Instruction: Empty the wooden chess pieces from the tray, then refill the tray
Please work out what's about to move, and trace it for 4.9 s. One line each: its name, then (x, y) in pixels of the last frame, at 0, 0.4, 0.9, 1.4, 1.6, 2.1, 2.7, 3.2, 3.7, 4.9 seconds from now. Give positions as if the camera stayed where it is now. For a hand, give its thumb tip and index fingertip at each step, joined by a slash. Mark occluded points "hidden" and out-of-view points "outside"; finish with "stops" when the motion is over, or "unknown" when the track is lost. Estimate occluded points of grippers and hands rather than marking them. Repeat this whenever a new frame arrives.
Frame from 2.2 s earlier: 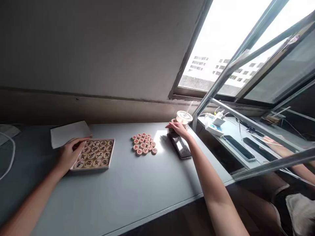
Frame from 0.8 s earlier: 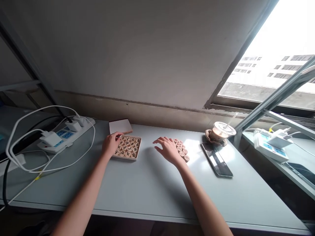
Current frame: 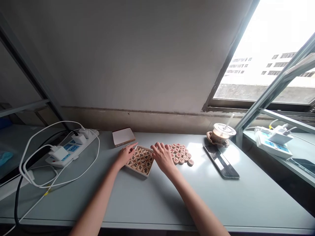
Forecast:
round wooden chess piece: hidden hidden hidden (153, 154) (156, 146) hidden hidden hidden hidden hidden
round wooden chess piece: (150, 159) (150, 159) (150, 159) (150, 159) (150, 159) (150, 159) (151, 159) (168, 148) hidden hidden
left hand: (134, 149)/(138, 144) (135, 151)/(135, 150) stops
right hand: (154, 152)/(152, 149) (153, 154)/(153, 153) (153, 155)/(153, 152) (152, 153)/(152, 154) (157, 145)/(157, 145) (166, 145)/(165, 144) (151, 155)/(152, 156) (165, 150)/(165, 146) (152, 159)/(152, 156) (164, 150)/(163, 144)

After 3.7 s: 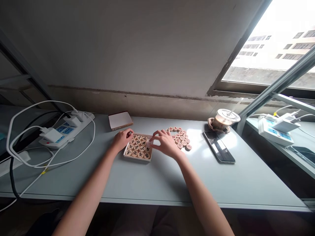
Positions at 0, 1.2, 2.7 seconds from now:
right hand: (150, 144)/(151, 141) (163, 136)/(162, 130) (161, 135)/(160, 130)

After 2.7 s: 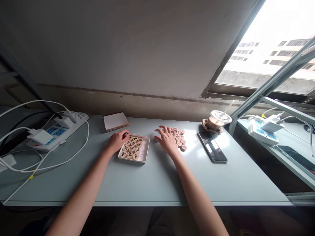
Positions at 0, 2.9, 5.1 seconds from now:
right hand: (157, 135)/(156, 131) (140, 149)/(136, 148) unknown

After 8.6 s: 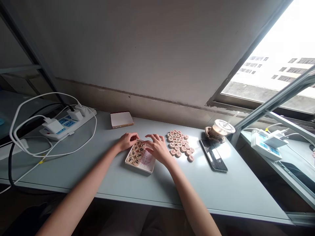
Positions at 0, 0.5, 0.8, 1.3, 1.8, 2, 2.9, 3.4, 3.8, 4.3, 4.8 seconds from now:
round wooden chess piece: (139, 155) (139, 155) (139, 155) (139, 155) (139, 155) (139, 155) (139, 155) (162, 139) (170, 141) hidden hidden
right hand: (146, 148)/(143, 143) (149, 149)/(146, 144) (149, 148)/(149, 142) (166, 140)/(164, 138) (144, 153)/(142, 149) (145, 154)/(145, 150) (143, 157)/(140, 151) (162, 141)/(160, 138) (168, 141)/(166, 140) (164, 139)/(163, 139) (165, 140)/(164, 140)

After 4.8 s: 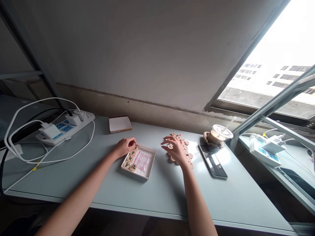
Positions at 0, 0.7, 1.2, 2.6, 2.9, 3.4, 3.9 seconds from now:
shallow square chess tray: (139, 162) (139, 163) (138, 163) (138, 165) (138, 171) stops
round wooden chess piece: (136, 148) (136, 148) (136, 148) (136, 148) (136, 148) (136, 154) (150, 147)
left hand: (135, 145)/(135, 146) (135, 145)/(136, 146) (135, 146)/(136, 146) (136, 146)/(136, 148) (138, 148)/(140, 151) stops
right hand: (163, 146)/(162, 146) (149, 154)/(149, 155) (144, 160)/(143, 161) (148, 152)/(148, 153) (145, 156)/(145, 157) (141, 159)/(137, 153) (151, 150)/(152, 146)

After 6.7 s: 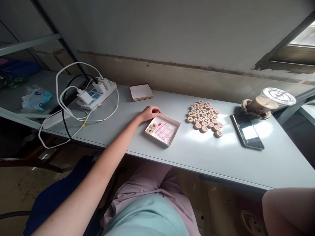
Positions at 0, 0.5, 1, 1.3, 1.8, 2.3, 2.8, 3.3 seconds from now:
shallow square chess tray: (162, 130) (162, 121) (164, 124) (163, 124) (165, 126) (163, 125) (163, 128) (162, 124)
round wooden chess piece: (153, 127) (153, 127) (153, 127) (157, 116) (186, 106) hidden hidden hidden
round wooden chess piece: (150, 130) (150, 130) (150, 130) (150, 130) (150, 130) (150, 130) (185, 102) hidden

